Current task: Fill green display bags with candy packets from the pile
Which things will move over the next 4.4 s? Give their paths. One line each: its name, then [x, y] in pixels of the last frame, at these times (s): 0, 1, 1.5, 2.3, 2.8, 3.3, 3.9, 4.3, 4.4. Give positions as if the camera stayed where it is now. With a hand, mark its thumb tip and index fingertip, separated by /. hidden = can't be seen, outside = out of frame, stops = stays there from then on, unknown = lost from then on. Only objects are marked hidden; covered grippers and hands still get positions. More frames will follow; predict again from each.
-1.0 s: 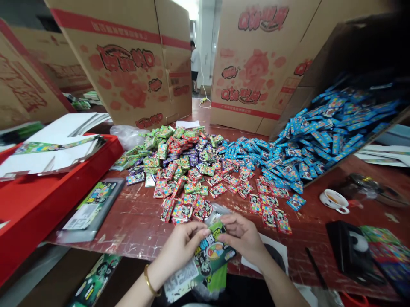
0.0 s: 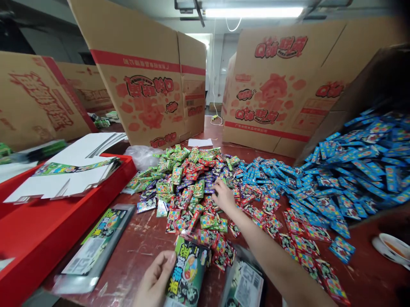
green display bag: [186, 275] outside outside outside outside outside outside outside outside
red candy packet: hidden [243, 215] [259, 269] hidden hidden hidden hidden hidden hidden
purple candy packet: [210, 188] [244, 242] [244, 242] [244, 242] [248, 256] [268, 259] [254, 266] hidden hidden
left hand: [178, 257]/[181, 263] [204, 270]/[204, 273] [225, 282]/[225, 280] [216, 287]/[215, 289] [223, 278]/[223, 282] [229, 285]/[229, 285] [237, 276]/[236, 282] [253, 291]/[250, 289] [253, 293]/[251, 293]
right hand: [214, 195]/[211, 192] [236, 215]/[239, 210] [253, 254]/[248, 249] [249, 245]/[250, 239] [255, 252]/[252, 224] [273, 266]/[269, 255] [262, 279]/[254, 266] [267, 288]/[266, 275] [269, 292]/[269, 282]

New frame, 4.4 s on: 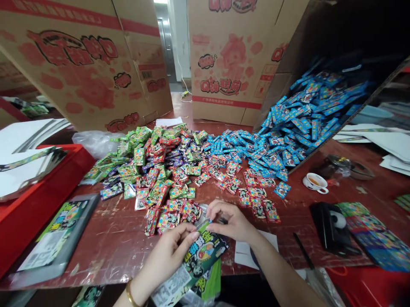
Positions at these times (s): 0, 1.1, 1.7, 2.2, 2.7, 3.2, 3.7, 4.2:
green display bag: [191, 266] [195, 237] [174, 266] [183, 262] [198, 259] [187, 303] outside [180, 306]
blue candy packet: hidden [242, 175] [225, 213] [209, 214] [204, 216] hidden hidden hidden
left hand: [198, 234]/[201, 235] [193, 222]/[193, 224] [177, 232]/[180, 233] [186, 234]/[190, 237] [185, 232]/[190, 228] [169, 266]/[156, 246] [161, 274]/[161, 273] [162, 263]/[163, 261]
right hand: [209, 230]/[211, 223] [237, 179]/[240, 173] [223, 214]/[225, 211] [210, 218]/[210, 200] [205, 220]/[204, 212] [182, 250]/[180, 254] [178, 263]/[176, 262] [169, 253]/[171, 254]

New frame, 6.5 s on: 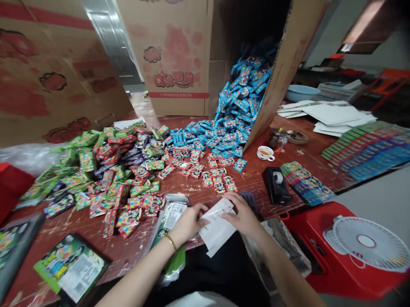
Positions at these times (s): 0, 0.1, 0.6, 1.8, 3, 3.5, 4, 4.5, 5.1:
white sticker sheet: [218, 227] [212, 235] [198, 251] [189, 251] [186, 246] [200, 247] [217, 234] stops
dark purple slotted weight: [249, 202] [249, 202] [249, 202] [249, 202] [249, 202] [249, 202] [249, 202] [245, 199] [227, 223]
left hand: [206, 222]/[210, 212] [200, 226]/[206, 216] [189, 248]/[194, 224] [174, 226]/[175, 227] [176, 221]/[174, 222] [177, 220]/[176, 240] [218, 242]/[217, 220] [222, 245]/[221, 219] [222, 249]/[216, 217]
right hand: [223, 212]/[220, 198] [222, 219]/[217, 202] [205, 231]/[204, 227] [200, 220]/[205, 223] [200, 212]/[203, 216] [214, 206]/[223, 220] [224, 208]/[222, 214] [243, 201]/[249, 192] [236, 220]/[237, 211]

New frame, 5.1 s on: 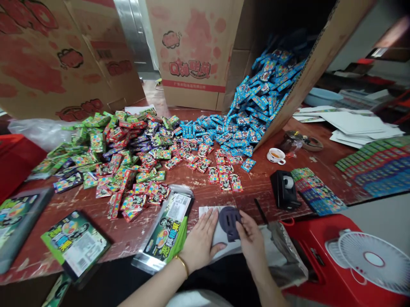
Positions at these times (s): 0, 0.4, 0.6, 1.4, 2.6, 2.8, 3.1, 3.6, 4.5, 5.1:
green display bag: [75, 244] [75, 244] [75, 244] [75, 244] [75, 244] [80, 243] [74, 257] outside outside outside
white sticker sheet: [219, 230] [219, 229] [220, 230] [220, 231] [212, 242] stops
left hand: [224, 247]/[220, 214] [224, 243]/[223, 216] [225, 243]/[224, 216] [223, 242]/[224, 217] [142, 253]/[147, 240] [91, 263]/[93, 271] [74, 282]/[76, 297] outside [174, 284]/[166, 266] [145, 262]/[136, 240]
right hand: [240, 221]/[242, 212] [237, 215]/[236, 211] [236, 204]/[233, 203] [231, 203]/[223, 191] [217, 241]/[235, 215] [230, 238]/[253, 213] [216, 261]/[234, 229] [131, 288]/[162, 223] [165, 267]/[170, 228] [170, 246]/[171, 230]

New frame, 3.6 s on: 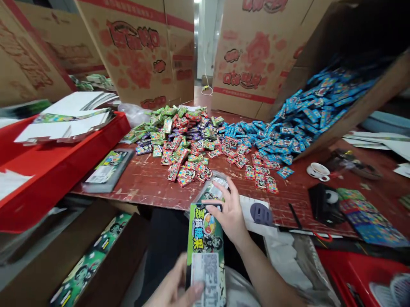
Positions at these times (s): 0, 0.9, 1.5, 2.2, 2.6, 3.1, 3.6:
green display bag: [207, 254] [221, 250] [216, 239] [231, 236] [207, 253] [203, 259] [201, 259]
left hand: [202, 274]/[207, 250] [231, 218]/[223, 208] [217, 195]/[205, 184] [241, 235]/[225, 205] [206, 232]/[191, 207] [199, 222]/[195, 217] [197, 219]/[197, 217]
right hand: [210, 204]/[225, 177] [230, 202]/[230, 183] [228, 196]/[223, 190] [260, 203]/[266, 169] [234, 228]/[243, 216] [221, 220]/[233, 207] [208, 216]/[217, 195]

